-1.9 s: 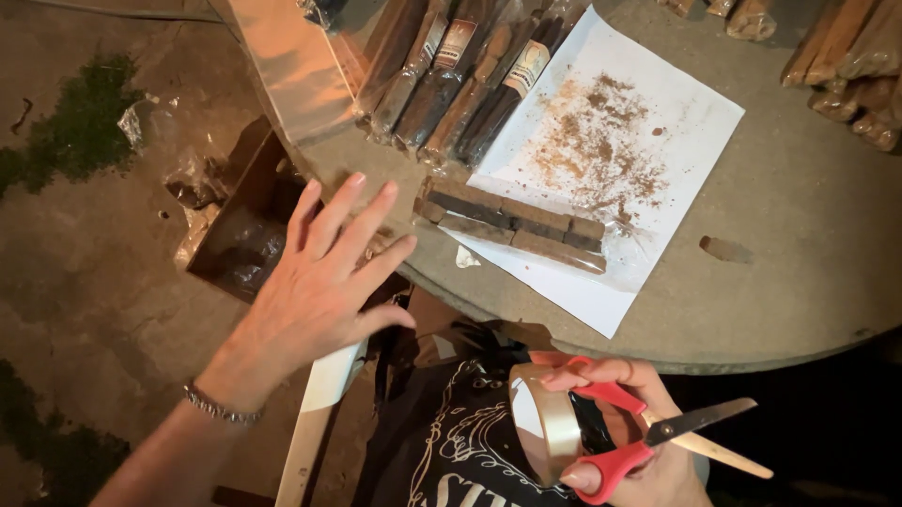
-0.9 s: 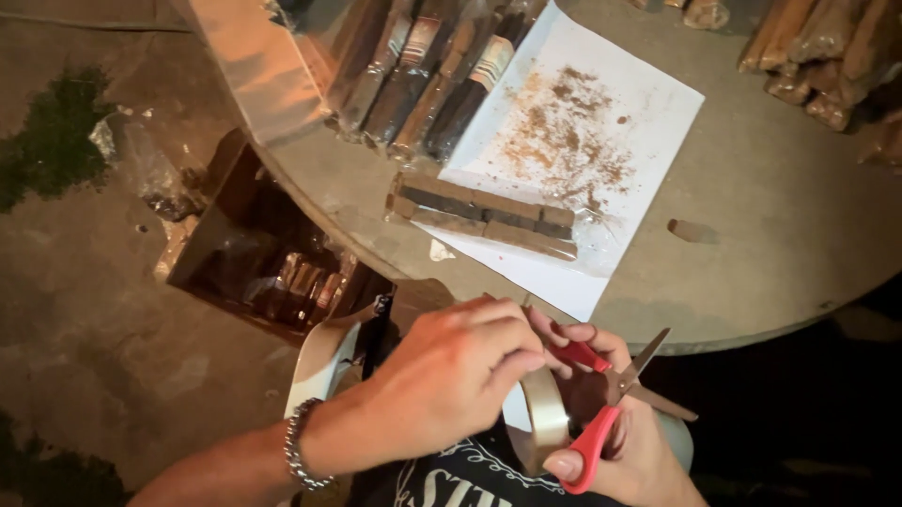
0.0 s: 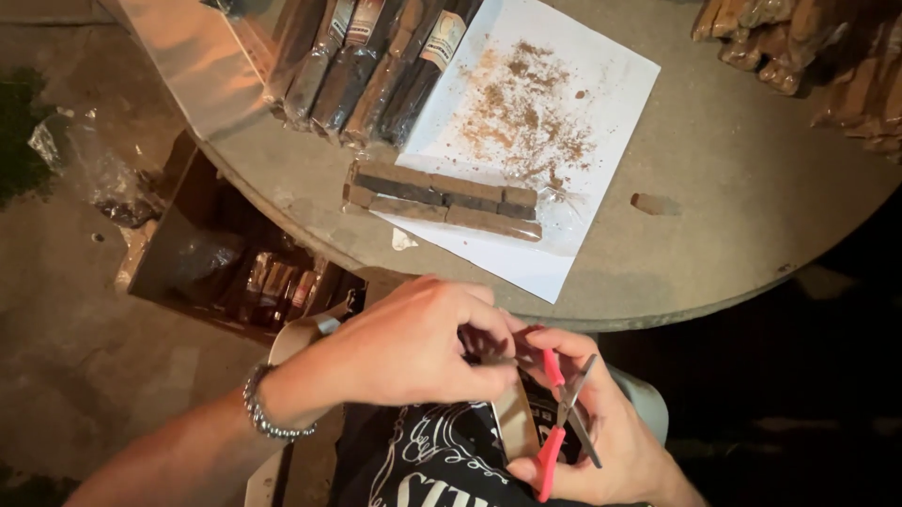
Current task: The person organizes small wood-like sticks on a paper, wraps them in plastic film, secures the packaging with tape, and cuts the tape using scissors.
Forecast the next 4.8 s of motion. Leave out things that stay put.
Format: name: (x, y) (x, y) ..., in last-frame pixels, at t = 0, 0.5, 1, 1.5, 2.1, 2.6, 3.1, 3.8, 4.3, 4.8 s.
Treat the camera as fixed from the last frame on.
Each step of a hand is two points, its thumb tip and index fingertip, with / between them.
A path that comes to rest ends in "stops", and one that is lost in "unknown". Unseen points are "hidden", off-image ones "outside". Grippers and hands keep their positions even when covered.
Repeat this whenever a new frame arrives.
red-handled scissors: (564, 407) (564, 401) (575, 404) (590, 393) (589, 417) (575, 410) (577, 415) (586, 418) (569, 399) (619, 412)
roll of clear tape: (513, 411) (513, 408) (518, 416) (531, 425) (532, 414) (524, 418) (528, 411) (524, 412) (514, 395) (522, 410)
left hand: (511, 377)/(507, 378) (507, 375)/(506, 378) (527, 381)/(501, 385) (544, 386)/(515, 383) (543, 400)/(547, 384) (522, 365)/(538, 380) (516, 392)/(511, 396) (530, 372)/(527, 350) (522, 324)/(512, 349) (533, 302)/(512, 328)
right hand: (514, 469)/(531, 341) (519, 470)/(528, 337) (531, 474)/(539, 336) (550, 455)/(552, 334) (528, 476)/(572, 341) (522, 482)/(556, 351) (519, 473)/(566, 340) (523, 479)/(567, 343) (516, 457)/(556, 333) (563, 474)/(575, 360)

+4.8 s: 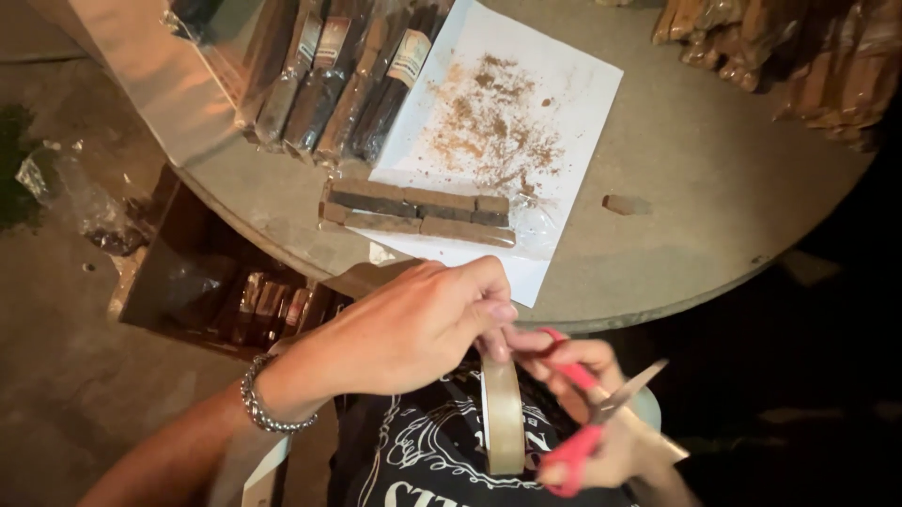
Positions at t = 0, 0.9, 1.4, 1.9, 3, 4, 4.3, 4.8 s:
red-handled scissors: (598, 411) (584, 376) (651, 377) (622, 399) (543, 383) (587, 381) (557, 395) (559, 423)
roll of clear tape: (502, 414) (519, 425) (508, 417) (502, 416) (453, 395) (494, 412) (493, 415) (491, 427)
left hand: (507, 307)/(488, 333) (552, 301)/(524, 318) (536, 293)/(502, 312) (521, 293)/(493, 309) (246, 218)/(236, 202) (496, 374)/(501, 380) (491, 354)/(504, 354) (480, 379)/(480, 388)
right hand: (545, 476)/(553, 362) (654, 414)/(612, 396) (680, 430)/(626, 378) (576, 479)/(549, 373) (471, 432)/(488, 349) (510, 441)/(531, 332) (507, 467)/(524, 338) (515, 497)/(523, 358)

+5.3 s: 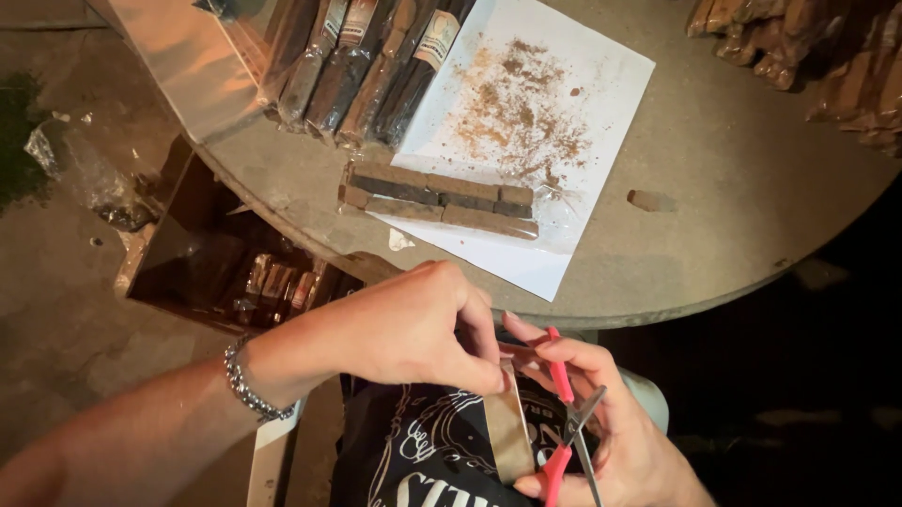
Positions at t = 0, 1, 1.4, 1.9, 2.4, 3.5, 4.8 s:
red-handled scissors: (572, 422) (576, 421) (578, 424) (570, 421) (568, 413) (580, 416) (593, 400)
left hand: (494, 384)/(493, 387) (508, 370)/(526, 365) (483, 351)/(492, 362) (512, 385)/(518, 378) (503, 354)/(486, 377) (511, 374)/(514, 354) (526, 291)/(508, 316)
right hand: (525, 488)/(537, 352) (527, 485)/(543, 349) (526, 487)/(543, 353) (521, 479)/(543, 343) (525, 479)/(544, 345) (526, 480)/(549, 347) (544, 468)/(545, 356)

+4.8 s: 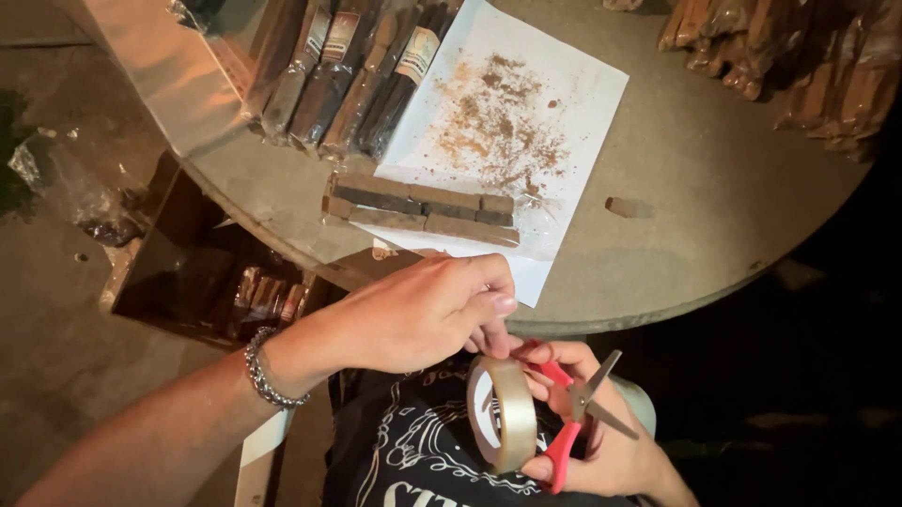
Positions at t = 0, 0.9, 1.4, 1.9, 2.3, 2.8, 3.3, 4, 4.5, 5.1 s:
red-handled scissors: (578, 403) (584, 388) (593, 377) (616, 451) (558, 429) (551, 396) (552, 399) (566, 416) (588, 420) (585, 407)
roll of clear tape: (502, 413) (513, 434) (507, 426) (504, 428) (480, 418) (468, 403) (474, 402) (490, 405) (505, 414) (504, 418)
left hand: (510, 297)/(493, 322) (535, 307)/(514, 330) (522, 302)/(499, 328) (518, 301)/(498, 323) (429, 301)/(449, 321) (330, 296)/(321, 272) (355, 291)/(360, 265) (463, 384)/(456, 344) (496, 369)/(496, 378) (493, 369)/(481, 386)
right hand: (531, 472)/(530, 361) (641, 428)/(588, 401) (616, 414)/(601, 407) (582, 462)/(552, 385) (507, 472)/(518, 364) (506, 447)/(515, 348) (507, 453)/(516, 351) (514, 459)/(532, 357) (523, 467)/(545, 353) (527, 467)/(543, 348)

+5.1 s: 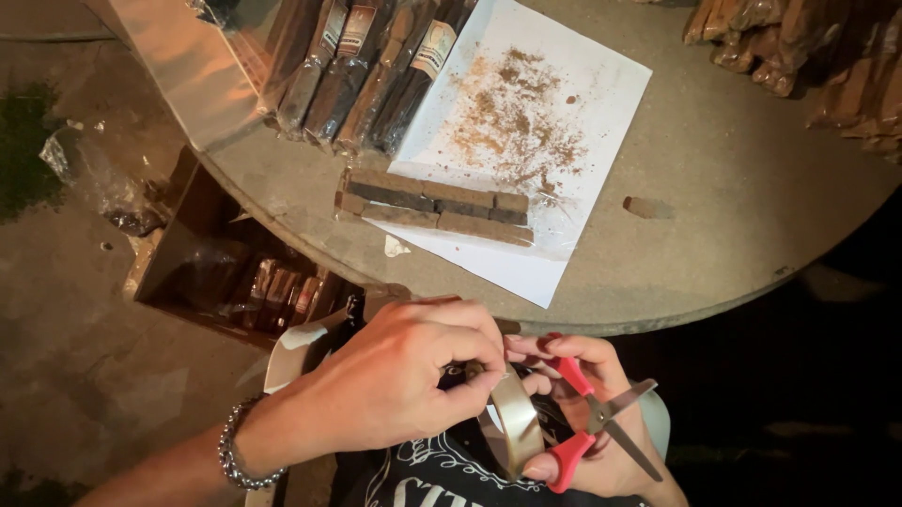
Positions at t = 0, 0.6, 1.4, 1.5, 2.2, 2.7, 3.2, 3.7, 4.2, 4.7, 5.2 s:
red-handled scissors: (595, 415) (587, 397) (846, 106) (838, 122) (771, 164) stops
roll of clear tape: (512, 422) (517, 403) (787, 168) stops
plastic-wrapped packet of short brown and black sticks: (434, 207) (434, 207) (434, 207) (434, 207) (434, 207) (434, 207) (434, 207) (434, 207) (434, 207) (465, 201) (481, 203)
left hand: (502, 372)/(489, 388) (450, 363)/(472, 358) (449, 371)/(470, 362) (446, 370)/(467, 360) (427, 364)/(428, 347) (200, 232)/(253, 257) (244, 225)/(256, 231) (349, 181)/(306, 116) (366, 165)/(314, 92) (434, 172)/(424, 96) (448, 173)/(448, 92)
right hand: (533, 472)/(553, 352) (543, 462)/(547, 334) (830, 133)/(831, 90) (848, 144)/(851, 104) (773, 186)/(779, 166) (593, 305)/(600, 274) (585, 312)/(584, 285) (459, 189)/(458, 142) (453, 171)/(445, 175) (540, 182)/(515, 184) (536, 167)/(499, 167)

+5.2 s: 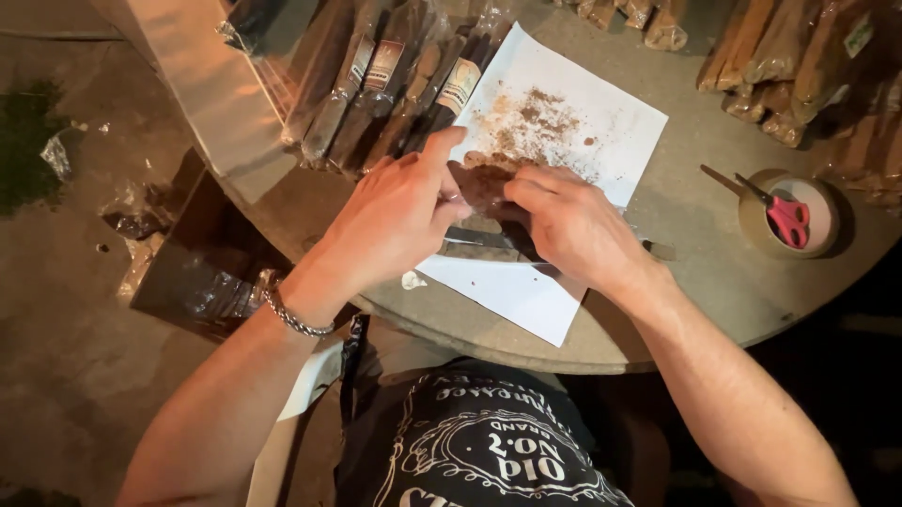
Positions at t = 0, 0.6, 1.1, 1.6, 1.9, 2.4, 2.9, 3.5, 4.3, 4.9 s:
left hand: (464, 210)/(468, 131) (456, 209)/(469, 158) (435, 218)/(466, 214) (437, 220)/(466, 220) (434, 224)/(464, 225) (431, 234)/(459, 238) (420, 256)/(437, 252) (484, 247)/(477, 259) (470, 238)/(454, 260) (466, 244)/(450, 265)
right hand: (549, 207)/(513, 205) (543, 220)/(508, 221) (554, 236)/(551, 240) (500, 274)/(507, 246) (499, 274)/(508, 254) (505, 273)/(506, 261) (511, 269)/(505, 264) (512, 266)/(504, 251) (516, 269)/(515, 272) (513, 270)/(513, 272)

